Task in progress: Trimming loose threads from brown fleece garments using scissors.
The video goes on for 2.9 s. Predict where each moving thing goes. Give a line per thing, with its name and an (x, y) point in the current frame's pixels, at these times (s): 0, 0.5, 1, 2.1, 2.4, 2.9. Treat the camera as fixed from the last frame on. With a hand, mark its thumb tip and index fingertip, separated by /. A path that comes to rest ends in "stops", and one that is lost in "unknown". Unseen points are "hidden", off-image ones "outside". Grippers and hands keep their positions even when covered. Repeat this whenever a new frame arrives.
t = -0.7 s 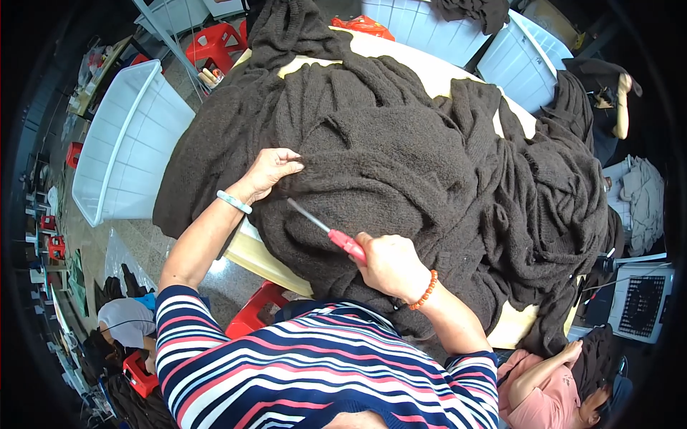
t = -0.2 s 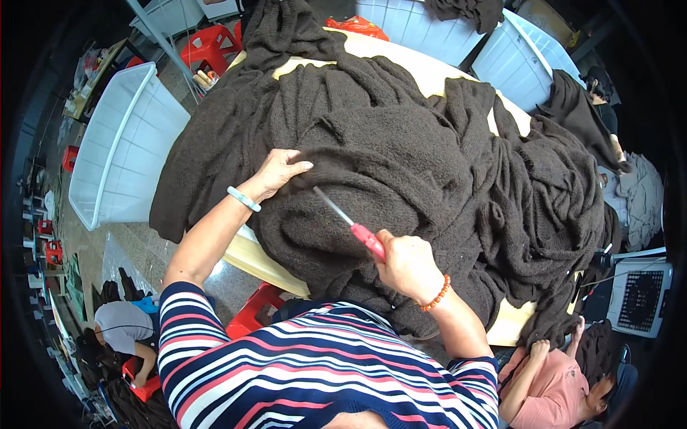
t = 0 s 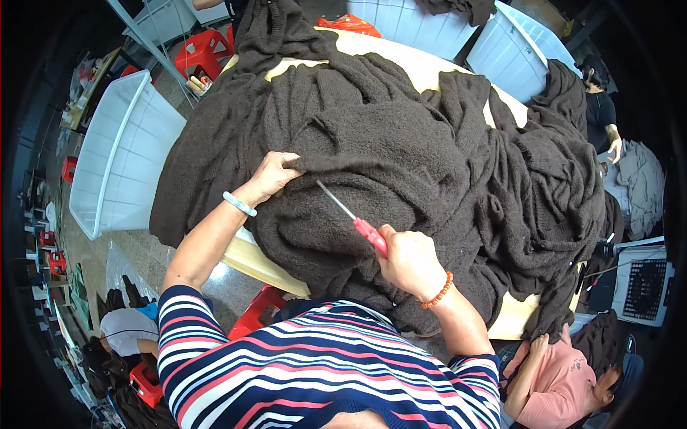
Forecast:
red-handled scissors: (357, 222) (393, 222) (376, 261) (366, 269) (359, 281) hidden
brown fleece garment: (365, 177) (370, 175) (364, 185) (359, 164) (406, 201) (590, 283)
left hand: (306, 170)/(309, 167) (342, 173)/(337, 173) (333, 215)/(332, 207) (260, 141)/(270, 124) (357, 261)/(346, 197) (609, 299)/(628, 242)
right hand: (375, 250)/(382, 241) (407, 253)/(411, 245) (398, 288)/(402, 278) (391, 291)/(392, 281) (376, 294)/(375, 281) (559, 313)/(563, 310)

